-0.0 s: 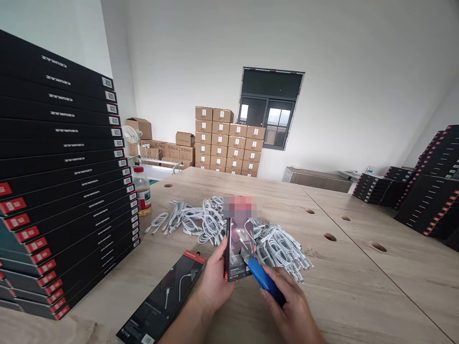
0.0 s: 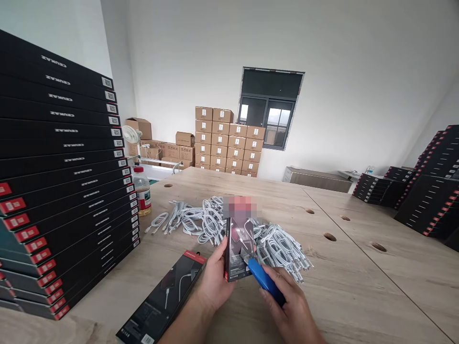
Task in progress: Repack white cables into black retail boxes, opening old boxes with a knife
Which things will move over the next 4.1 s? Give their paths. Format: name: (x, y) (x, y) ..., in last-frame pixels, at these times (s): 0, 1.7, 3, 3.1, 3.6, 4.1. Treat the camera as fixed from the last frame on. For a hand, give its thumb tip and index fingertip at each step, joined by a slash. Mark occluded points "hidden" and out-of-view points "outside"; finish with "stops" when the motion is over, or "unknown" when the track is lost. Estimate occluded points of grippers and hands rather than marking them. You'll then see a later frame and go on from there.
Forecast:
black retail cable box with red trim: (240, 239) (267, 290) (238, 251) (239, 252) (237, 250) (235, 247)
blue utility knife: (264, 279) (278, 270) (265, 278) (266, 278) (293, 271) (287, 282)
left hand: (230, 236)/(247, 236) (255, 255)/(271, 279) (254, 265)/(250, 253) (255, 266)/(250, 253) unknown
right hand: (265, 287)/(259, 266) (286, 279)/(277, 257) (262, 288)/(260, 270) (262, 287)/(260, 270) (288, 262)/(287, 255) (289, 275)/(273, 266)

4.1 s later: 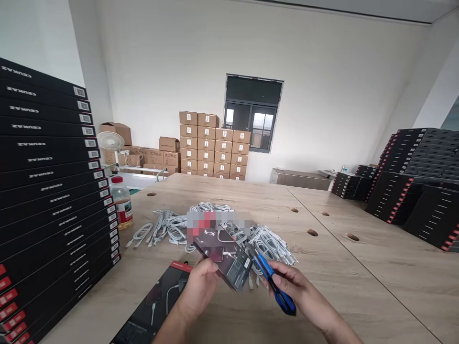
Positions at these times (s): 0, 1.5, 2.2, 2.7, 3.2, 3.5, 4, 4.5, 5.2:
black retail cable box with red trim: (222, 253) (216, 268) (217, 267) (214, 262) (227, 269) (233, 268) (245, 254) (239, 269) (240, 262)
blue utility knife: (273, 281) (229, 295) (241, 312) (286, 330) outside stops
left hand: (218, 264)/(226, 241) (210, 257)/(220, 255) (212, 256)/(216, 254) (204, 248)/(210, 247) (220, 251)/(226, 251) (227, 251)/(229, 251) (243, 277)/(236, 285) unknown
right hand: (273, 275)/(260, 267) (241, 285)/(248, 292) (251, 311)/(258, 329) unknown

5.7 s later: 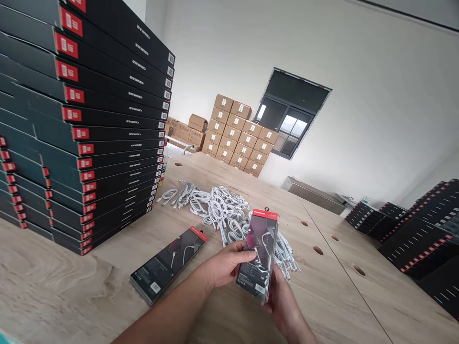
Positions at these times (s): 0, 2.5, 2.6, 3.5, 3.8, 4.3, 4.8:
black retail cable box with red trim: (258, 254) (272, 255) (269, 250) (251, 239) (242, 233) (250, 243) (247, 249)
left hand: (259, 255)/(260, 251) (270, 254)/(270, 251) (270, 251)/(268, 246) (248, 238)/(250, 231) (259, 242)/(241, 206) (256, 252)/(263, 226) (251, 260)/(268, 238)

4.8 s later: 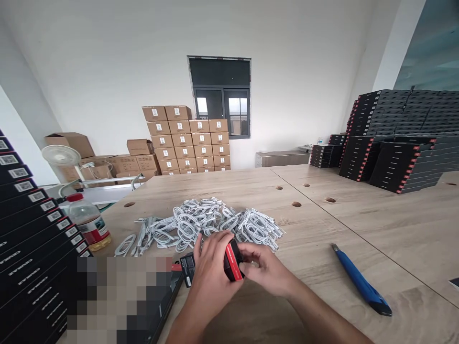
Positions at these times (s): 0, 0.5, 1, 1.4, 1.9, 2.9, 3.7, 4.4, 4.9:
black retail cable box with red trim: (217, 264) (214, 267) (218, 267) (214, 265) (194, 269) (189, 286) (228, 273) (216, 260) (236, 270)
left hand: (231, 268)/(235, 237) (231, 272)/(240, 240) (233, 275)/(249, 247) (227, 269)/(240, 240) (223, 258)/(231, 234) (218, 276)/(225, 243) (247, 281)/(222, 232) (206, 246)/(196, 235) (221, 254)/(222, 252)
right hand: (237, 267)/(226, 257) (239, 269)/(232, 265) (243, 269)/(235, 259) (248, 259)/(239, 246) (231, 257)/(230, 250) (273, 218)/(272, 218) (245, 258)/(234, 259) (232, 276)/(238, 234) (250, 251)/(249, 245)

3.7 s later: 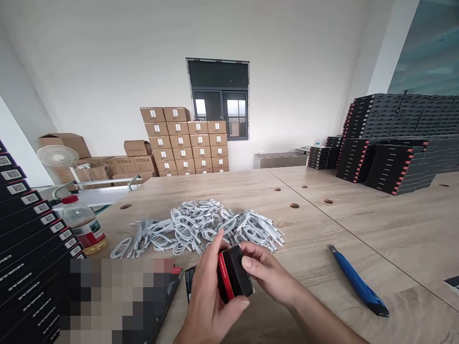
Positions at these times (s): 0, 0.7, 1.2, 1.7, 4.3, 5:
black retail cable box with red trim: (226, 276) (214, 263) (234, 272) (236, 282) hidden hidden
black retail cable box with red trim: (152, 308) (152, 308) (152, 308) (152, 308) (152, 308) (189, 267)
left hand: (245, 284)/(221, 234) (204, 249)/(194, 237) (219, 257)/(220, 255) (220, 266)/(229, 260) (128, 272)/(124, 253) (183, 246)/(206, 238)
right hand: (243, 260)/(232, 262) (230, 278)/(237, 236) (248, 253)/(247, 247) (248, 256)/(241, 253) unknown

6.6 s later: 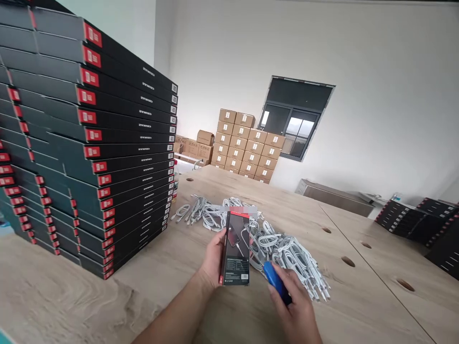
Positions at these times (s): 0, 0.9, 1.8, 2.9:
black retail cable box with red trim: (236, 248) (239, 251) (259, 292) (245, 245)
blue utility knife: (276, 281) (261, 286) (282, 271) (272, 271)
left hand: (229, 228)/(244, 231) (233, 230)/(244, 233) (258, 248)/(269, 279) (241, 228)/(249, 232)
right hand: (271, 284)/(270, 264) (259, 291)/(256, 275) (279, 274)/(279, 263) (270, 275)/(267, 267)

